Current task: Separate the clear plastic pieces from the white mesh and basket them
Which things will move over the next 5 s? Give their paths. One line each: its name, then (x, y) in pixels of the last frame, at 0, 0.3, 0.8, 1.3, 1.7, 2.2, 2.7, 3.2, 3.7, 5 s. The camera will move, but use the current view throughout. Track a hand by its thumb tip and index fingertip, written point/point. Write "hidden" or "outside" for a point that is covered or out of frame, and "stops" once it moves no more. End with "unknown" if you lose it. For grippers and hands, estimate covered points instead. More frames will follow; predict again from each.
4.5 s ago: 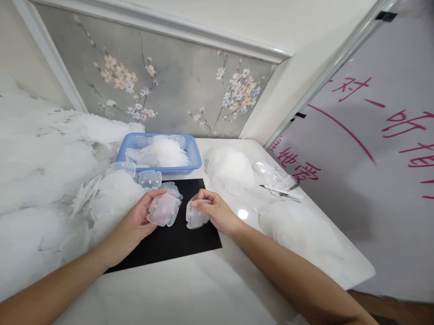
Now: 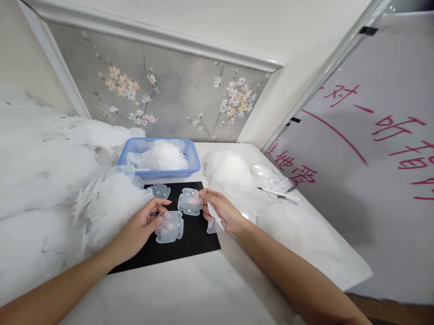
clear plastic piece: (191, 201) (233, 182) hidden hidden hidden hidden hidden hidden hidden hidden
clear plastic piece: (169, 227) (170, 225) (170, 224) (192, 200) (190, 201) (189, 204) (198, 207) hidden hidden hidden
clear plastic piece: (160, 191) (160, 191) (160, 191) (160, 191) (160, 191) (159, 197) (170, 218) (169, 213) (182, 207) (171, 219)
left hand: (167, 215)/(170, 205) (165, 215)/(170, 203) (164, 216)/(168, 200) (169, 220)/(171, 210) (168, 219)/(166, 204) (147, 209)/(162, 201) (163, 215)/(163, 220) (160, 198)/(167, 203) (146, 216)/(159, 203) (162, 226)/(175, 208)
right hand: (198, 191)/(203, 198) (235, 168)/(235, 168) (198, 203)/(192, 195) (198, 190)/(198, 196) (200, 191)/(197, 195) (199, 193)/(196, 197) (198, 190)/(196, 197) (191, 210)/(205, 211) (191, 200)/(188, 202) (184, 225)/(173, 221)

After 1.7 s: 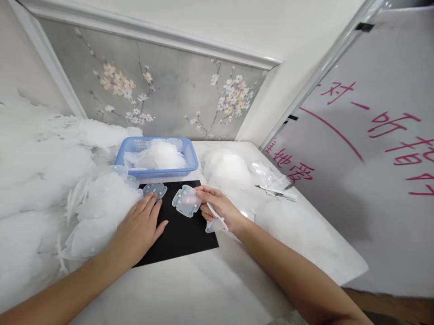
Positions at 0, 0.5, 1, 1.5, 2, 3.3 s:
clear plastic piece: (216, 219) (215, 220) (212, 218) (206, 217) (207, 222) hidden
clear plastic piece: (186, 200) (186, 203) (195, 206) hidden hidden hidden
clear plastic piece: (156, 190) (156, 196) (167, 217) (166, 212) (179, 206) (167, 218)
left hand: (165, 218)/(163, 203) (144, 208)/(159, 201) (160, 214)/(161, 219) (157, 197)/(164, 202) (143, 216)/(156, 203) (158, 225)/(172, 207)
right hand: (197, 190)/(195, 194) (196, 191)/(194, 195) (194, 189)/(193, 196) (188, 209)/(203, 210) (188, 199)/(185, 201) (182, 224)/(170, 220)

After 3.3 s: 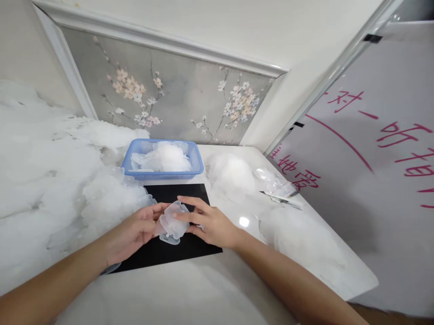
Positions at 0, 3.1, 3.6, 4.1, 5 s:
right hand: (187, 226)/(176, 221) (149, 149)/(158, 141) (168, 209)/(173, 204) (192, 195)/(197, 207) (193, 210)/(181, 201)

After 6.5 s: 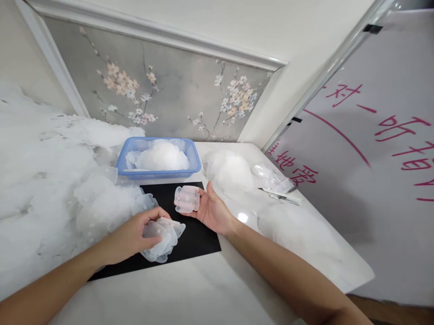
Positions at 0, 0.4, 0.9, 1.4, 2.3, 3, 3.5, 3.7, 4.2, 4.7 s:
stack of clear plastic pieces: (162, 239) (163, 238) (164, 237) (165, 235) (159, 243) (162, 244) (164, 240) (166, 239) (167, 228) (167, 228)
clear plastic piece: (187, 199) (183, 205) (185, 205) (203, 180) hidden hidden hidden hidden hidden hidden
clear plastic piece: hidden hidden hidden hidden (179, 211) (183, 204) (186, 207) (184, 205) stops
left hand: (162, 239)/(169, 227) (161, 239)/(176, 218) (165, 238)/(180, 216) (165, 237)/(175, 213) (166, 239)/(172, 213) (168, 237)/(174, 221) unknown
right hand: (208, 177)/(185, 189) (192, 192)/(191, 196) (192, 193)/(195, 197) (215, 176)/(213, 177) (182, 204)/(184, 208) (191, 195)/(189, 201) (191, 204)/(189, 197) (192, 203)/(189, 192) (194, 202)/(190, 190) (195, 199)/(192, 189)

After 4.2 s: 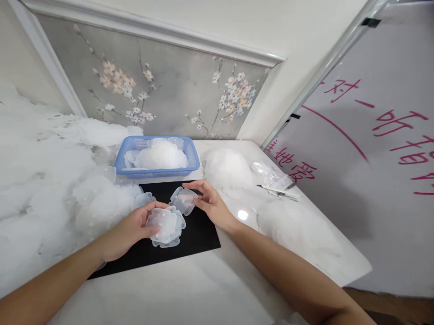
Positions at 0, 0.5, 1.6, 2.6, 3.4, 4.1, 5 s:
stack of clear plastic pieces: (166, 227) (166, 226) (168, 225) (147, 233) (143, 235) stops
clear plastic piece: hidden hidden hidden (174, 219) (175, 218) (176, 221) (188, 221)
left hand: (166, 225)/(170, 210) (165, 226)/(173, 212) (166, 224)/(163, 216) (156, 219)/(153, 223) (156, 221)/(151, 225) (156, 220)/(150, 225) (159, 217)/(150, 226)
right hand: (192, 200)/(189, 188) (194, 197)/(191, 187) (182, 209)/(188, 213) (188, 198)/(189, 201) (188, 194)/(193, 200) (183, 204)/(183, 212) (186, 202)/(194, 209)

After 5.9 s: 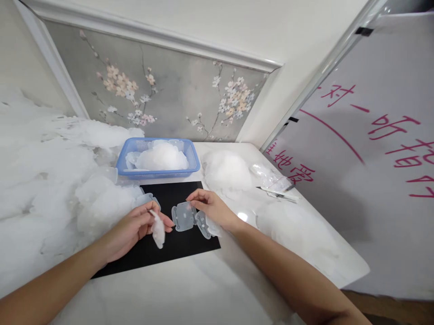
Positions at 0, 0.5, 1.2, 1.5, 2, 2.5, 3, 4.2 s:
small bunch of clear plastic pieces: (207, 226) (206, 224) (210, 231) (209, 230) (210, 227) (223, 207) (210, 227) (205, 239)
clear plastic piece: hidden (168, 215) (182, 219) (182, 217) (183, 215) (212, 184) hidden hidden
clear plastic piece: hidden hidden (151, 210) (151, 210) (151, 212) (165, 217) (167, 214) (173, 218)
left hand: (162, 212)/(155, 218) (159, 200)/(169, 203) (155, 202)/(163, 196) (146, 204)/(152, 196) (155, 206)/(158, 207) (162, 207)/(157, 211) (163, 213)/(163, 203) unknown
right hand: (188, 202)/(188, 202) (188, 196)/(197, 204) (183, 212)/(191, 210) (188, 205)/(184, 204) (188, 203)/(185, 202) (216, 175)/(217, 176) (193, 194)/(190, 195) (180, 216)/(180, 216)

